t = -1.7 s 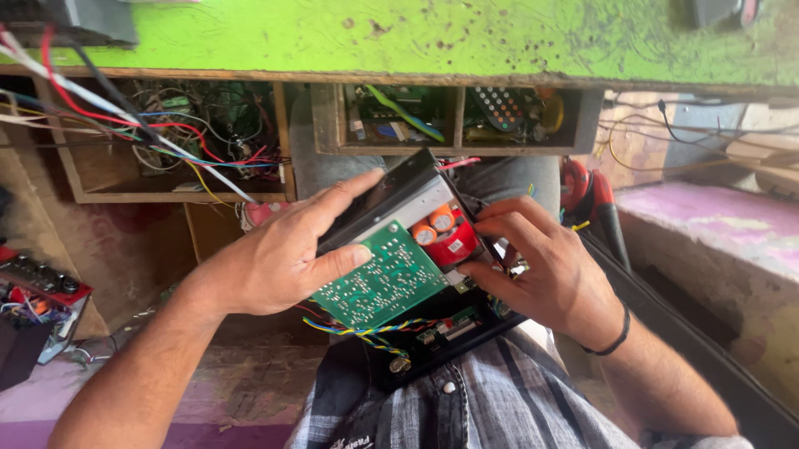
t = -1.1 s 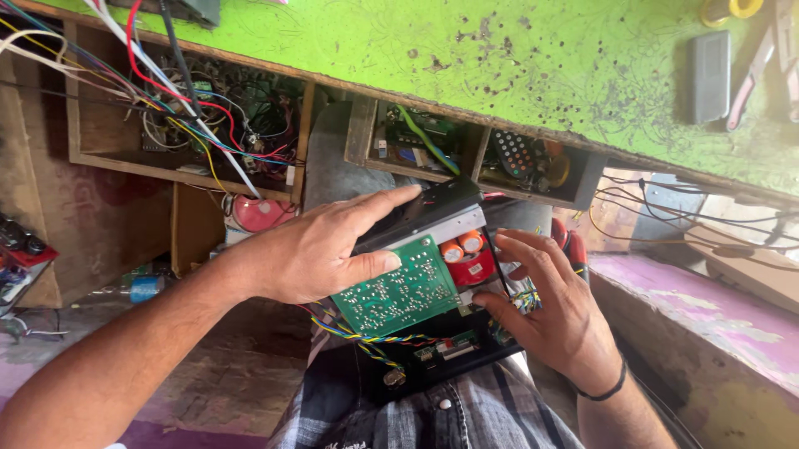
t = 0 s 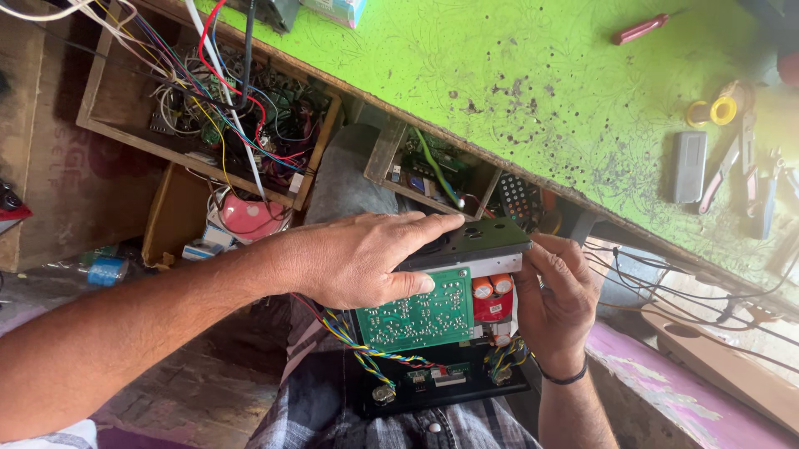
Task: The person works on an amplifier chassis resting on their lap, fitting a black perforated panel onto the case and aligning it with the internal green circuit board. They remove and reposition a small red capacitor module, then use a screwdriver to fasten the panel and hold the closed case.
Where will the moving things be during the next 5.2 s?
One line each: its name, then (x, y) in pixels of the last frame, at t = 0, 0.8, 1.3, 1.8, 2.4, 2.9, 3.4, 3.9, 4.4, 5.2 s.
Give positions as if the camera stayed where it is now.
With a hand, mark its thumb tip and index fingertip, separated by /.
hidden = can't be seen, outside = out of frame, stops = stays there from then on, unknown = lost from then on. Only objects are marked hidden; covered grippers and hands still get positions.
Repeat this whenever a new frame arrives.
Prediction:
black perforated amplifier chassis with green circuit board: (439, 314) (440, 313) (439, 314) (430, 312) (430, 309) (426, 306) (420, 305) (455, 306) (459, 299) (438, 320)
red capacitor module: (493, 307) (492, 305) (491, 305) (474, 291) (467, 293) (466, 291) (481, 289) (510, 274) (524, 264) (496, 309)
left hand: (427, 288)/(454, 211) (425, 287)/(454, 212) (424, 287)/(453, 213) (398, 271)/(426, 208) (401, 273)/(427, 207) (388, 272)/(415, 208) (403, 268)/(429, 209) (452, 271)/(471, 215) (471, 261)/(485, 214) (433, 291)/(456, 218)
right hand: (518, 256)/(523, 243) (518, 258)/(522, 239) (517, 260)/(521, 239) (492, 301)/(510, 267) (474, 319)/(490, 283) (466, 319)/(489, 275) (473, 331)/(503, 292) (442, 341)/(441, 305) (455, 335)/(453, 296) (489, 336)/(517, 303)

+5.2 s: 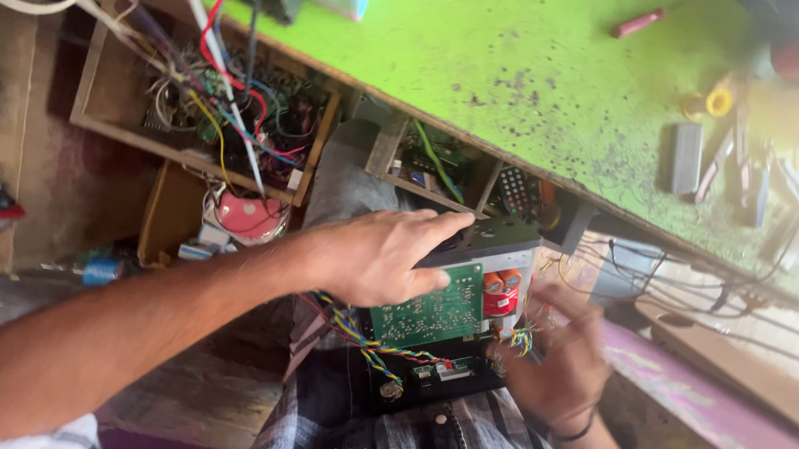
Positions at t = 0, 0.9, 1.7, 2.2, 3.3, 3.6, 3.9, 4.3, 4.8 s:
black perforated amplifier chassis with green circuit board: (443, 312) (410, 302) (406, 304) (433, 303) (445, 302) (442, 311) (440, 308) (441, 309) (443, 316)
red capacitor module: (502, 299) (473, 286) (590, 96) (617, 104) stops
left hand: (438, 283)/(460, 211) (396, 267)/(412, 202) (359, 270)/(371, 198) (396, 275)/(419, 202) (436, 261)/(453, 199) (421, 273)/(451, 210) (409, 278)/(438, 206) (406, 269)/(435, 206) (405, 282)/(437, 210)
right hand: (494, 326)/(521, 292) (453, 321)/(498, 268) (558, 134)/(613, 95) (474, 273)/(508, 197) (459, 157)/(451, 143) (530, 171)/(530, 136) (588, 256)/(607, 243) (484, 255)/(499, 228) (485, 258)/(491, 238)

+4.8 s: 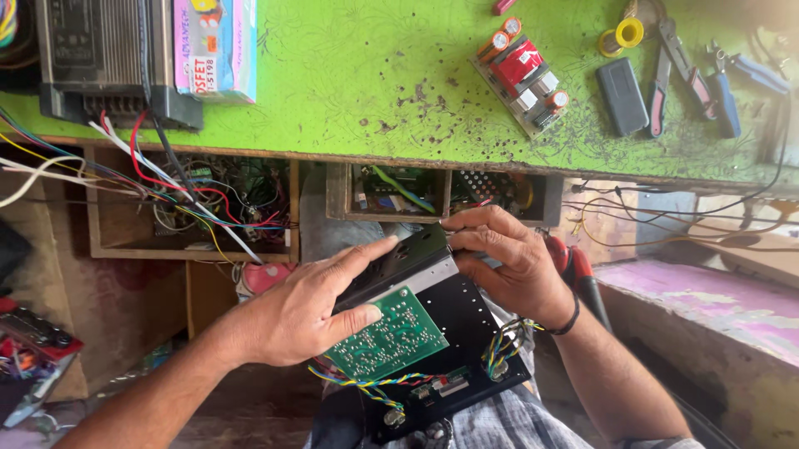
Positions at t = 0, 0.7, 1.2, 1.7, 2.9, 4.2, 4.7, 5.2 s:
black perforated amplifier chassis with green circuit board: (427, 334) (425, 333) (423, 333) (422, 335) (427, 338) (415, 194) (437, 158) (416, 174)
left hand: (376, 316)/(390, 237) (373, 314)/(381, 238) (371, 318)/(378, 241) (363, 327)/(373, 246) (395, 314)/(383, 246) (374, 242)/(404, 201) (417, 248)/(448, 236) (402, 271)/(430, 258)
right hand: (457, 263)/(452, 244) (447, 264)/(443, 245) (455, 274)/(458, 246) (401, 334)/(416, 245) (394, 304)/(409, 232) (538, 216)/(555, 120) (488, 255)/(443, 224) (447, 262)/(423, 252)

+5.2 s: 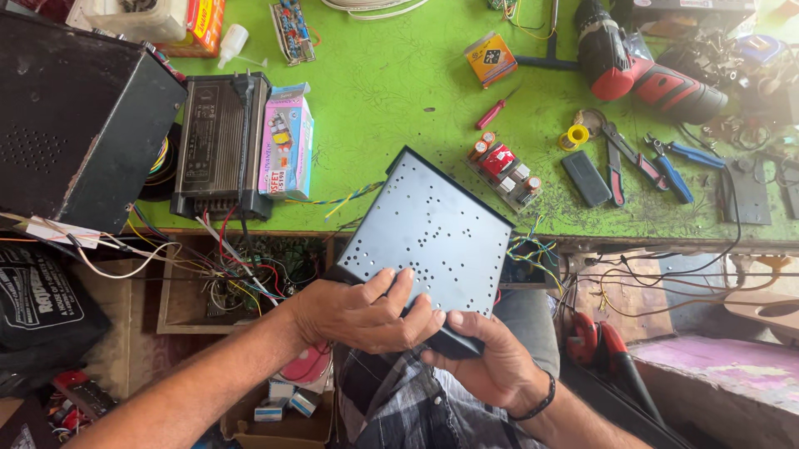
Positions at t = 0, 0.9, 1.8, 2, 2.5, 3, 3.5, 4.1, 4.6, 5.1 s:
black perforated amplifier chassis with green circuit board: (427, 243) (432, 232) (400, 240) (418, 224) (433, 216) (434, 217) (429, 220) stops
left hand: (418, 320)/(439, 305) (388, 302)/(380, 277) (399, 265)/(385, 235) (408, 291)/(392, 258) (420, 273)/(407, 252) stops
right hand: (458, 317)/(438, 311) (451, 301)/(439, 288) (420, 306)/(420, 287) (435, 301)/(431, 277) (451, 286)/(444, 263) (453, 284)/(448, 263) (496, 281)/(449, 281) (486, 296)/(463, 288) (495, 297)/(486, 291) (510, 97)/(503, 100)

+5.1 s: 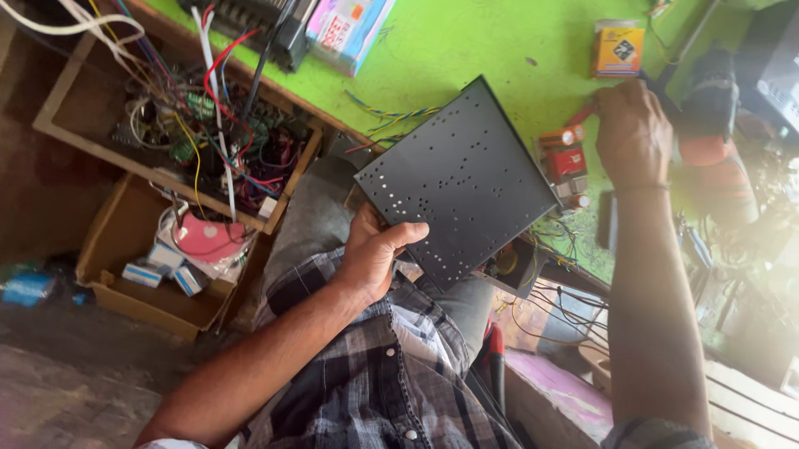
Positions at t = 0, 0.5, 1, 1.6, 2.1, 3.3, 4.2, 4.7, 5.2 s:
black perforated amplifier chassis with green circuit board: (457, 181) (463, 187) (462, 187) (463, 185) (461, 235) (507, 325) (413, 323) stops
red-handled screwdriver: (582, 115) (597, 322) (557, 337) (522, 320) hidden hidden (504, 308) stops
left hand: (424, 225)/(413, 197) (428, 240)/(411, 211) (427, 240)/(410, 210) (428, 239)/(410, 212) (412, 274)/(413, 216) (489, 314)/(482, 239) (387, 276)/(390, 266) (395, 295)/(396, 268) (394, 284)/(391, 267)
right hand: (601, 100)/(592, 98) (561, 321)/(581, 319) (520, 309)/(517, 297) (483, 291)/(492, 288) (635, 311)/(619, 281) (542, 284)/(529, 237) (465, 297)/(455, 287) stops

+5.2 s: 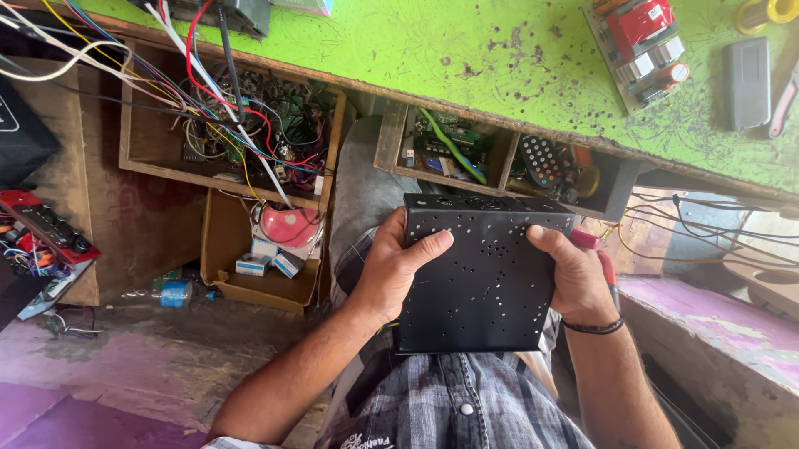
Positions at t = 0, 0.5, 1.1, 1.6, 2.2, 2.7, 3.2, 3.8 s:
red-handled screwdriver: (584, 239) (584, 240) (581, 239) (577, 243) (578, 243) (593, 245) (610, 247) hidden
right hand: (536, 232)/(522, 223) (537, 235)/(524, 229) (535, 236)/(524, 225) (545, 230)/(535, 224) (544, 223)/(528, 218) (584, 213)/(530, 217) (582, 220)/(563, 202) (582, 219)/(555, 209)

